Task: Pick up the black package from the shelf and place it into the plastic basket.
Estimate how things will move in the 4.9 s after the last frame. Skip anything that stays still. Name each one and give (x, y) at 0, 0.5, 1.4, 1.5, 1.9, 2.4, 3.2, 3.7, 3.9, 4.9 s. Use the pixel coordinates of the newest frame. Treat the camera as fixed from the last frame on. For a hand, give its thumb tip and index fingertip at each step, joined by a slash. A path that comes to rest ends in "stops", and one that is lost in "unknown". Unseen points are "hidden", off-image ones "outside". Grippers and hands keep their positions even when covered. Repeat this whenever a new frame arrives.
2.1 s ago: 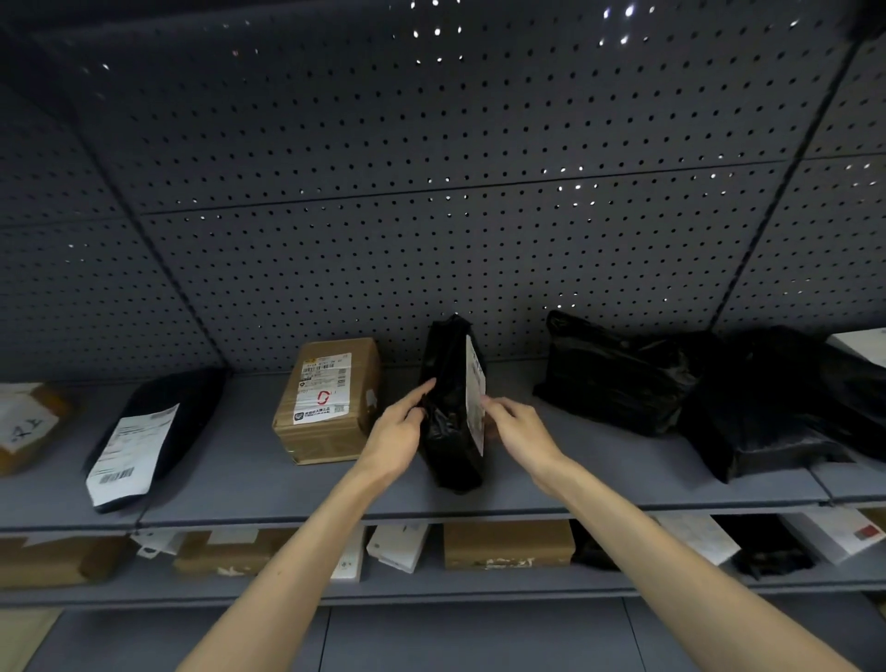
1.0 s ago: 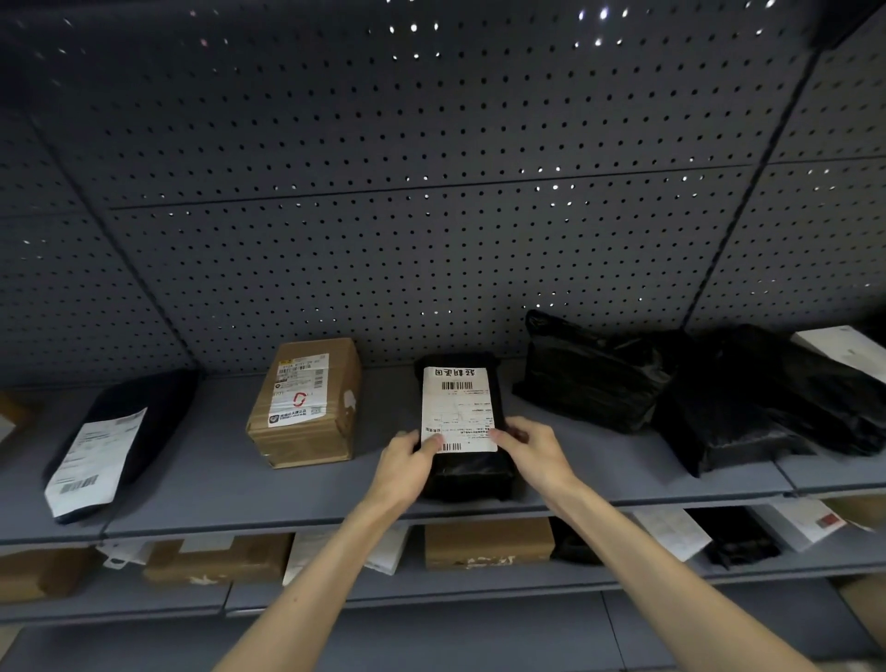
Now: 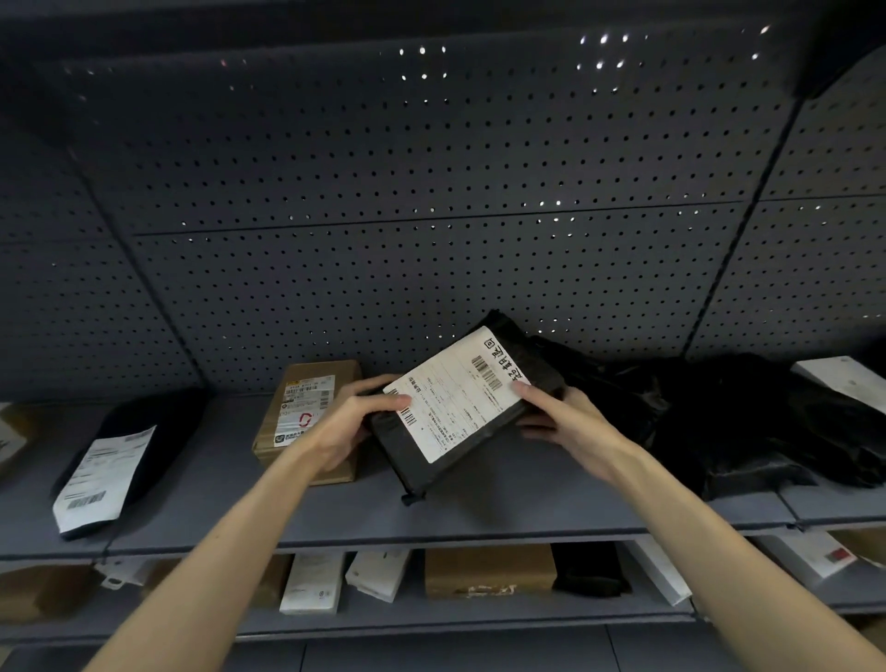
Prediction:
black package with white shipping label: (464, 402) (481, 360) (460, 364) (460, 346) (451, 240) (459, 229) outside hidden hidden hidden
left hand: (411, 409)/(419, 383) (442, 408)/(424, 409) (426, 346)/(418, 332) (428, 332)/(419, 309) (411, 244)/(396, 210) (415, 229)/(395, 189) (838, 319)/(832, 262) outside unknown
right hand: (512, 386)/(513, 387) (523, 387)/(530, 381) (487, 375)/(483, 358) (490, 355)/(483, 340) (488, 255)/(482, 238) (500, 238)/(491, 225) outside unknown

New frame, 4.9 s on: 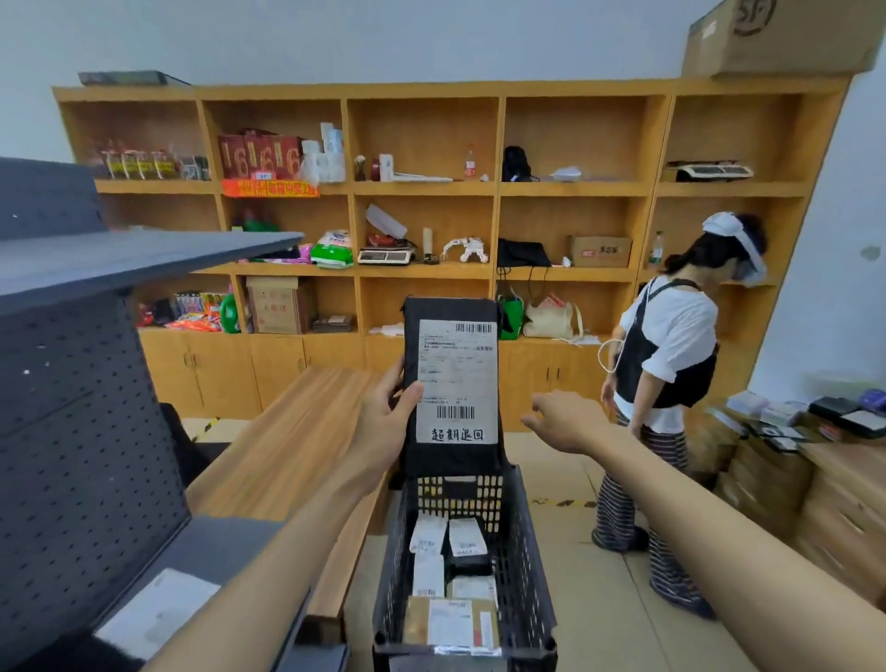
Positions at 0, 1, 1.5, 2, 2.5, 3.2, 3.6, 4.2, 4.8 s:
black package with white shipping label: (454, 387) (472, 429) (448, 511) (435, 526) (437, 473) hidden hidden hidden hidden
left hand: (420, 384)/(417, 354) (454, 435)/(454, 424) (433, 510)/(433, 505) (422, 524)/(412, 519) (410, 411)/(404, 411) (133, 504)/(80, 519) outside unknown
right hand: (521, 412)/(535, 414) (490, 431)/(484, 445) (459, 512)/(457, 510) (448, 528)/(449, 527) (424, 414)/(426, 418) (177, 473)/(166, 464) outside unknown

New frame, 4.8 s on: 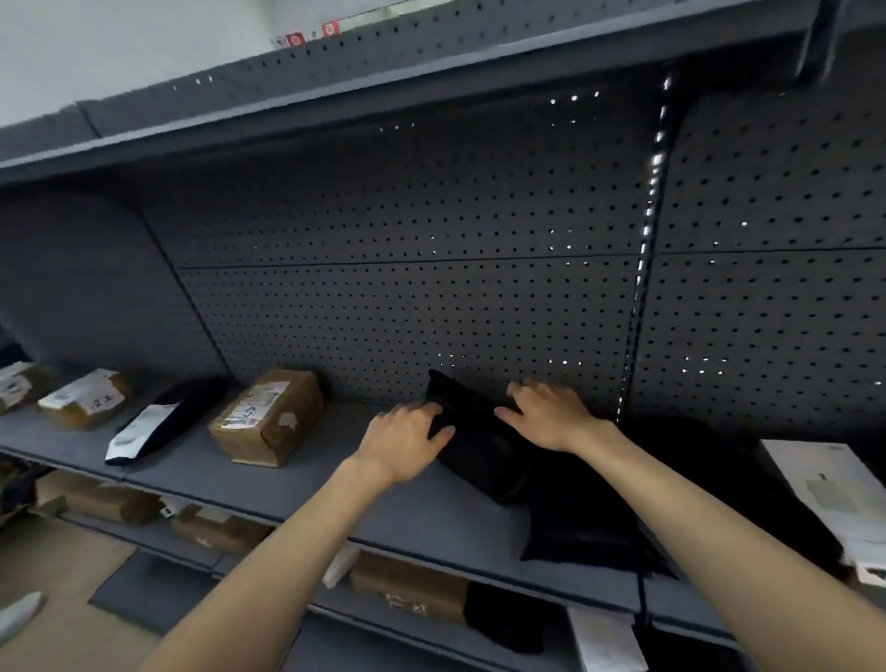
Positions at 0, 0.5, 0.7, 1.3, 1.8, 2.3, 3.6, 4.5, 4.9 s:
small black package with white shipping label: (478, 438) (477, 433) (452, 434) (408, 456) (411, 451) (390, 359) (397, 449) stops
black package with white shipping label: (581, 513) (581, 513) (581, 513) (581, 513) (581, 513) (581, 513) (581, 513) (581, 513) (570, 484)
left hand: (451, 425)/(438, 406) (467, 408)/(468, 395) (447, 412)/(443, 398) (388, 441)/(395, 442) (389, 442)/(401, 434) (370, 371)/(371, 344) (379, 440)/(383, 422) (557, 464)/(551, 433) (563, 480)/(542, 458)
right hand: (497, 406)/(514, 401) (484, 419)/(498, 412) (448, 415)/(459, 419) (433, 446)/(441, 450) (433, 450)/(436, 444) (420, 371)/(426, 343) (423, 442)/(428, 439) (605, 465)/(631, 456) (586, 479)/(613, 480)

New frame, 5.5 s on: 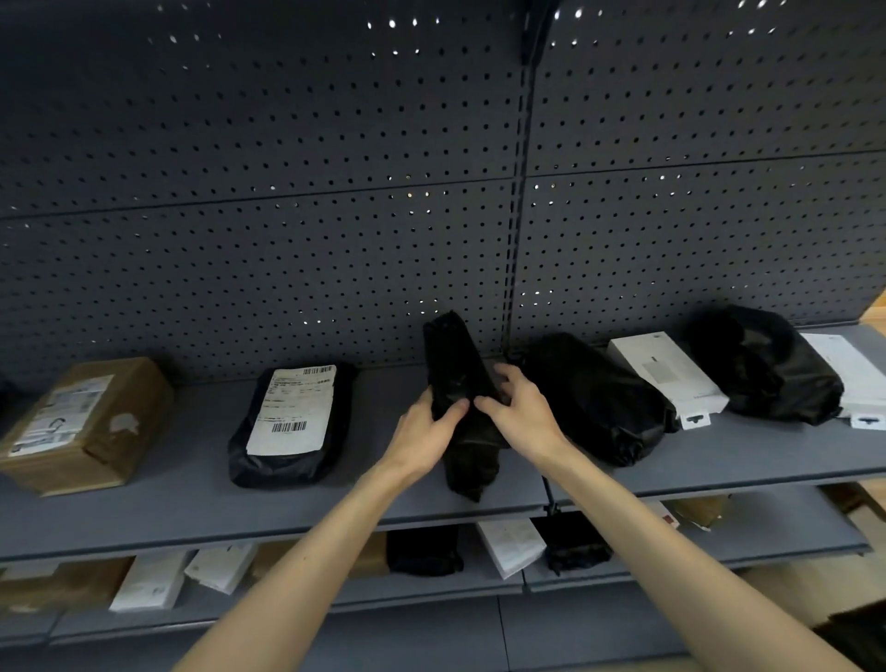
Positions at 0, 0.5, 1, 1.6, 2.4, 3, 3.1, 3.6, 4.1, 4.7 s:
black package with white shipping label: (462, 405) (439, 408) (460, 423) (449, 378) (467, 335) (455, 344) (467, 353) (450, 346) (431, 245) (558, 215)
left hand: (467, 397)/(452, 382) (403, 393)/(410, 379) (440, 421)/(440, 425) (426, 397)/(424, 377) (453, 382)/(451, 386) (419, 346)/(423, 341) (426, 351)/(433, 343) (413, 352)/(413, 333) (386, 257)/(384, 231) (505, 220)/(507, 188)
right hand: (479, 397)/(489, 367) (474, 393)/(478, 393) (489, 420)/(492, 418) (496, 375)/(512, 365) (519, 355)/(521, 352) (505, 345)/(498, 342) (496, 352)/(491, 348) (481, 351)/(475, 339) (470, 256)/(462, 243) (596, 239)/(587, 223)

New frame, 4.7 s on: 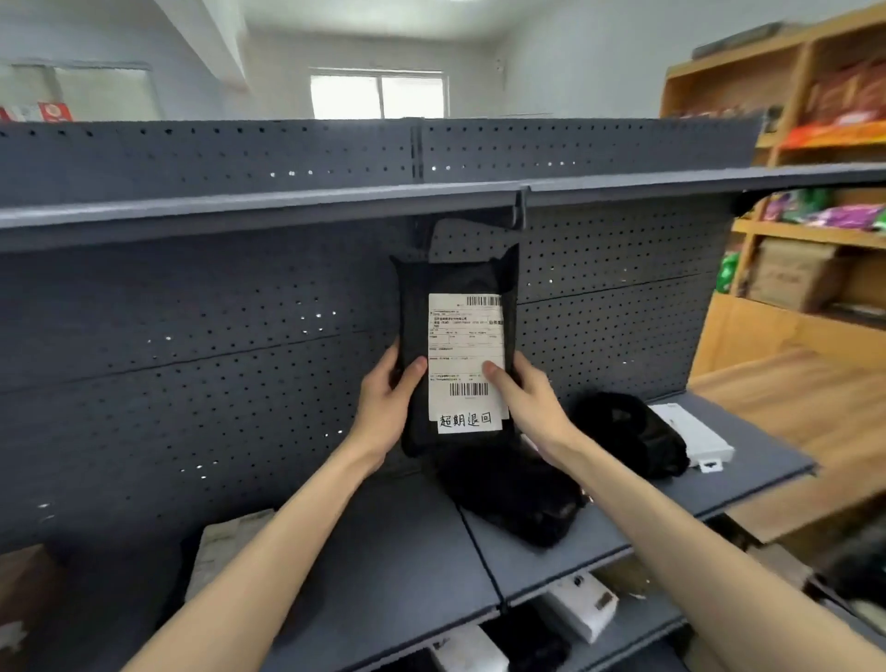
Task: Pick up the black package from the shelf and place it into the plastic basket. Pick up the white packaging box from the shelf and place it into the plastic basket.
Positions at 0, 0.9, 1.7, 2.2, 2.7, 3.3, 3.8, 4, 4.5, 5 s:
black package with white shipping label: (460, 353) outside outside outside outside outside outside outside outside hidden
left hand: (423, 360)/(420, 336) outside outside outside outside outside outside outside (782, 340)/(754, 339) (611, 393)/(576, 387)
right hand: (488, 366)/(480, 354) outside outside outside outside outside outside outside (801, 332)/(790, 330) (628, 376)/(613, 372)

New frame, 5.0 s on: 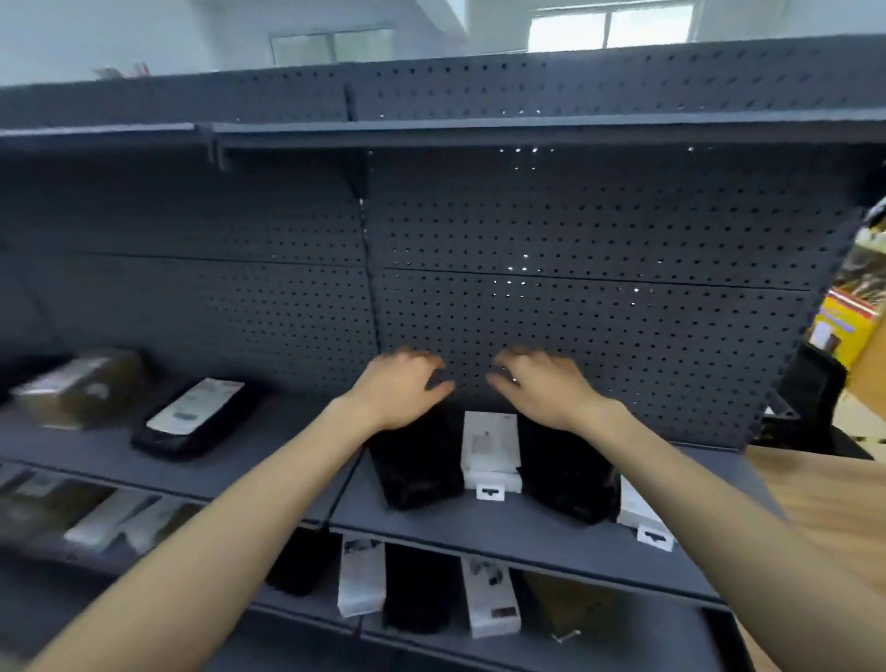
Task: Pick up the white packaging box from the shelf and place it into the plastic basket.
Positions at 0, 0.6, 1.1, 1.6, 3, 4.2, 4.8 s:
long black package with white shipping label: (415, 457) (415, 457) (405, 451) (393, 444) (385, 461) (377, 311) (374, 379)
left hand: (454, 381)/(443, 366) (370, 418)/(372, 400) (392, 457)/(393, 437) (377, 438)/(378, 434) (354, 448)/(363, 453) (340, 332)/(353, 316) (339, 380)/(353, 373)
right hand: (490, 371)/(498, 366) (406, 406)/(423, 405) (424, 447)/(438, 455) (412, 433)/(416, 431) (401, 460)/(405, 466) (399, 335)/(405, 312) (392, 384)/(392, 373)

